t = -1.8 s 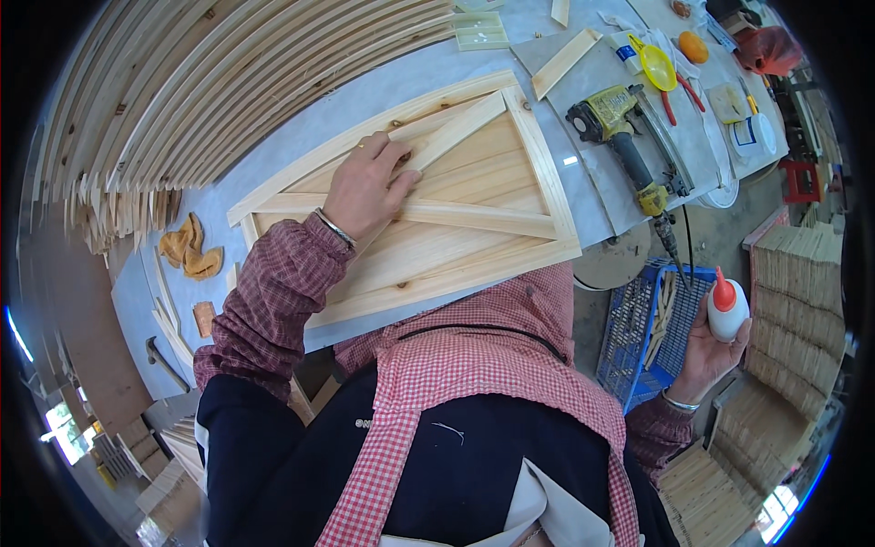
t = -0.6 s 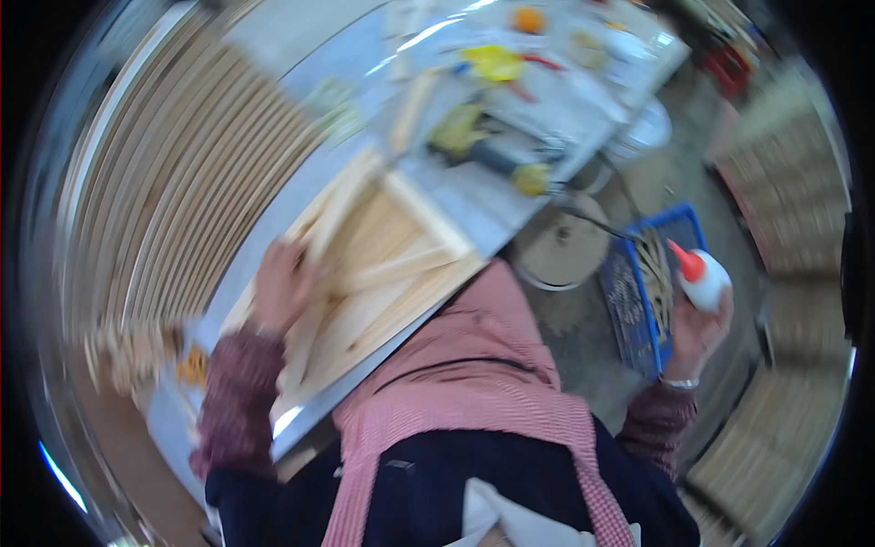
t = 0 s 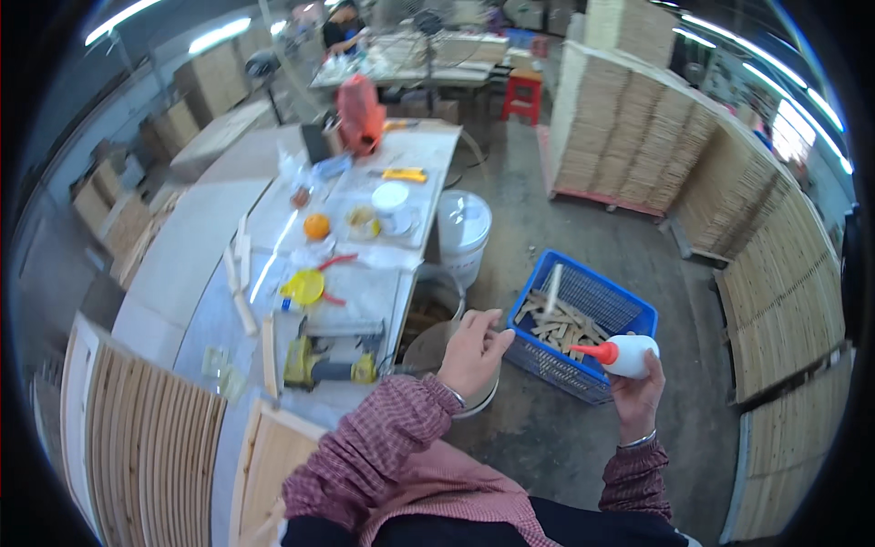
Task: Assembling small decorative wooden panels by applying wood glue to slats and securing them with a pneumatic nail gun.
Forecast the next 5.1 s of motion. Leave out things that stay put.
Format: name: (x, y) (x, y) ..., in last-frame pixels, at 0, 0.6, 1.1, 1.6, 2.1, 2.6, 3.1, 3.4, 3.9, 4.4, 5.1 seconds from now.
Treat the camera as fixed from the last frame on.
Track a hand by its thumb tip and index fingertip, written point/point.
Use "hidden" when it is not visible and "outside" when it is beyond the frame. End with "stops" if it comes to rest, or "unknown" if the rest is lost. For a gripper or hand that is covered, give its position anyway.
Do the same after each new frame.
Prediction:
white glue bottle with red nozzle: (628, 356) (525, 313) (497, 319) (478, 348) (461, 368) (462, 364) (510, 331) (613, 340) (564, 316) (498, 302) (468, 346)
short angled wooden slat: (246, 315) (247, 287) (242, 332) (252, 451) (267, 449) (266, 459) (261, 445) (442, 342) hidden hidden hidden
short angled wooden slat: (246, 263) (246, 263) (246, 263) (246, 263) (246, 263) (246, 263) (246, 263) (246, 263) (246, 263) (251, 248) (244, 457)
left hand: (503, 335)/(494, 317) (256, 294)/(248, 297) (240, 341)/(246, 334) (253, 472)/(250, 461) (273, 465)/(263, 457) (242, 480)/(244, 475) (263, 478)/(256, 472) (425, 382)/(416, 375) (278, 266)/(270, 265) (254, 266)/(245, 270) (250, 489)/(256, 486)
right hand: (652, 353)/(638, 337) (538, 302)/(528, 294) (511, 309)/(498, 301) (492, 339)/(475, 329) (472, 361)/(459, 347) (474, 358)/(456, 346) (533, 323)/(516, 307) (635, 338)/(616, 318) (583, 308)/(570, 299) (509, 286)/(501, 281) (482, 338)/(464, 326)

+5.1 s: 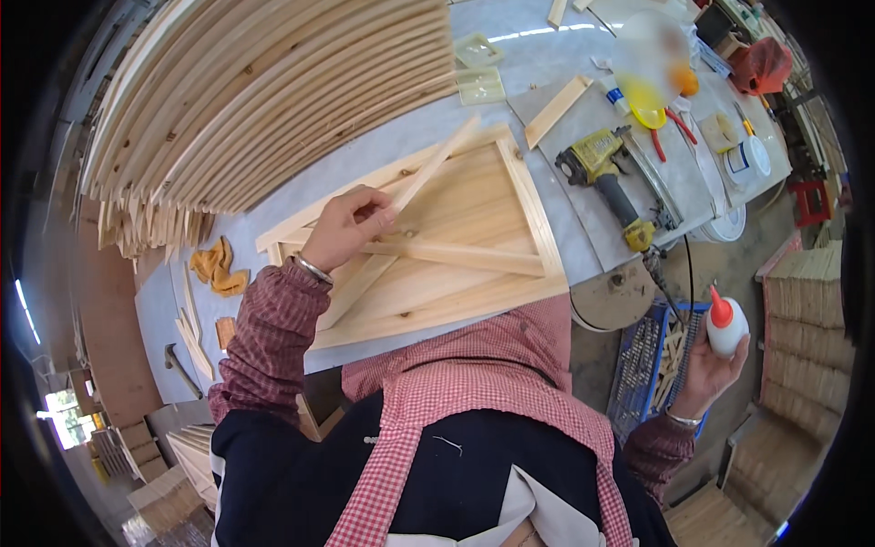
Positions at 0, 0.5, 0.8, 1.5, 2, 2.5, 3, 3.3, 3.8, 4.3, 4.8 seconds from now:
white glue bottle with red nozzle: (726, 325) (712, 327) (709, 326) (709, 330) (728, 356) (737, 438) (743, 318) (737, 305) (729, 335) (719, 329) (706, 322)
short angled wooden slat: (429, 168) (446, 194) (447, 191) (440, 194) (456, 170) (747, 306) hidden hidden hidden hidden hidden
short angled wooden slat: (556, 11) (556, 11) (556, 11) (556, 11) (556, 11) (556, 11) (558, 7) (562, 15) (498, 96) (461, 226) (478, 219)
left hand: (392, 210)/(397, 210) (408, 232)/(400, 215) (411, 225)/(402, 207) (381, 194)/(389, 197) (424, 211)/(417, 192) (759, 277)/(754, 254) (574, 23)/(558, 13) (565, 20)/(551, 17) (441, 107)/(454, 109) (461, 169)/(461, 168) (463, 218)/(450, 217)
right hand: (747, 338)/(736, 309) (735, 340)/(725, 311) (732, 335)/(720, 307) (732, 344)/(720, 314) (746, 370)/(740, 340) (746, 454)/(749, 429) (762, 325)/(753, 310) (757, 310)/(746, 296) (749, 345)/(739, 318) unknown

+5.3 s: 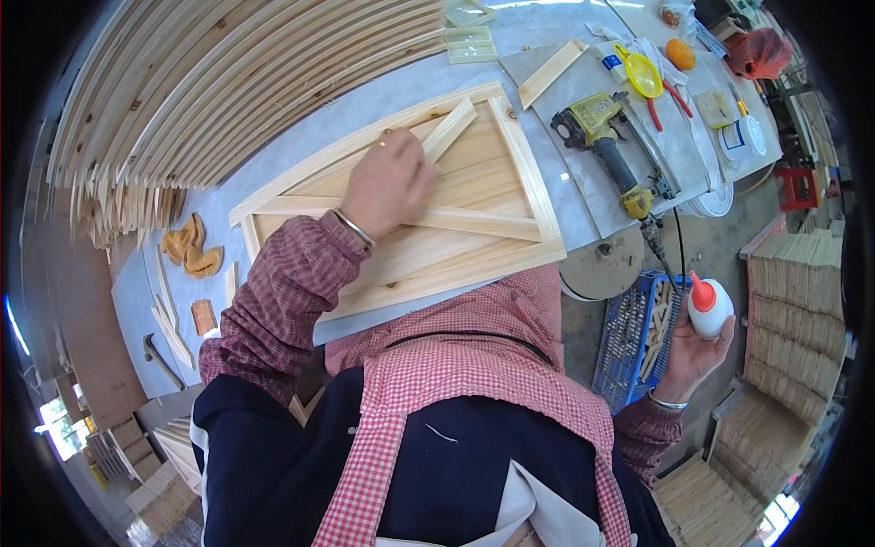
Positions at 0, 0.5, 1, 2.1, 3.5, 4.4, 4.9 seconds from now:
white glue bottle with red nozzle: (708, 306) (713, 290) (760, 266) (664, 264) (692, 127) (545, 16) (525, 23)
short angled wooden slat: (440, 139) (423, 155) (468, 127) (528, 141) (529, 151) (463, 161) (458, 140)
left hand: (420, 158)/(411, 155) (387, 171)/(378, 160) (444, 169)/(447, 135) (507, 119)/(539, 148) (498, 136)/(540, 140) (437, 193)/(436, 159) (441, 168)/(436, 142)
right hand: (733, 320)/(720, 287) (749, 317)/(739, 280) (783, 308)/(799, 278) (696, 276)/(700, 231) (716, 135)/(725, 124) outside/(563, 17) (590, 63)/(588, 57)

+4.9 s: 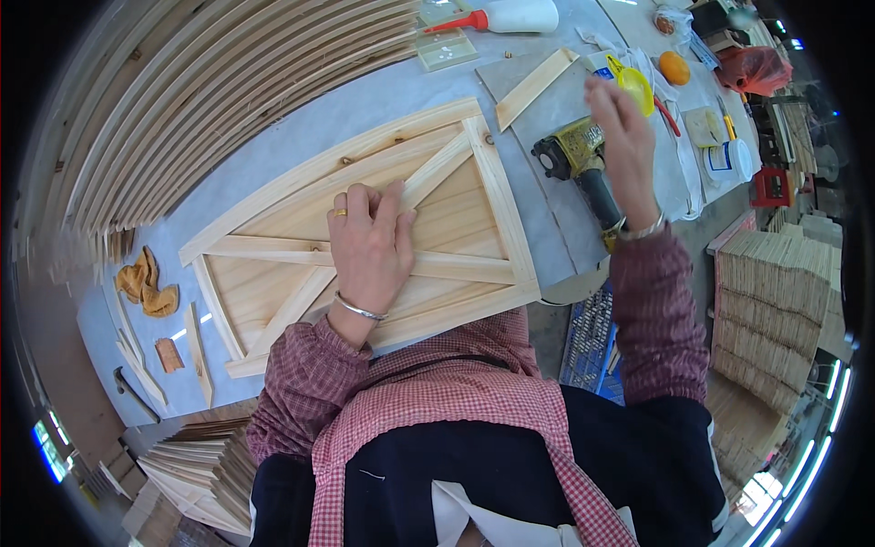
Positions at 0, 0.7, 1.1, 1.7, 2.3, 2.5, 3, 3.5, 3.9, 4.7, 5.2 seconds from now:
framed wooden panel with cross brace: (369, 246) (359, 255) (345, 260) (342, 260) (342, 260) (349, 255) (347, 255) (319, 275) (296, 302) (336, 266) (342, 252)
short angled wooden slat: (427, 178) (424, 173) (404, 195) stops
left hand: (407, 217)/(401, 186) (406, 216)/(398, 184) (335, 260)/(329, 238) (325, 252)/(322, 246) (339, 279)/(325, 246) (345, 273)/(334, 239) (339, 276)/(330, 244) (308, 292)/(288, 253) (233, 375)/(207, 354) (337, 277)/(326, 242) (341, 269)/(330, 232)
right hand: (596, 96)/(591, 84) (507, 232)/(500, 208) (503, 242)/(496, 217) (453, 251)/(440, 228) (468, 233)/(465, 207) (481, 186)/(487, 156) (461, 160)/(481, 133) (464, 195)/(477, 163) (422, 312)/(409, 287) (489, 211)/(504, 180) (462, 153)/(493, 127)

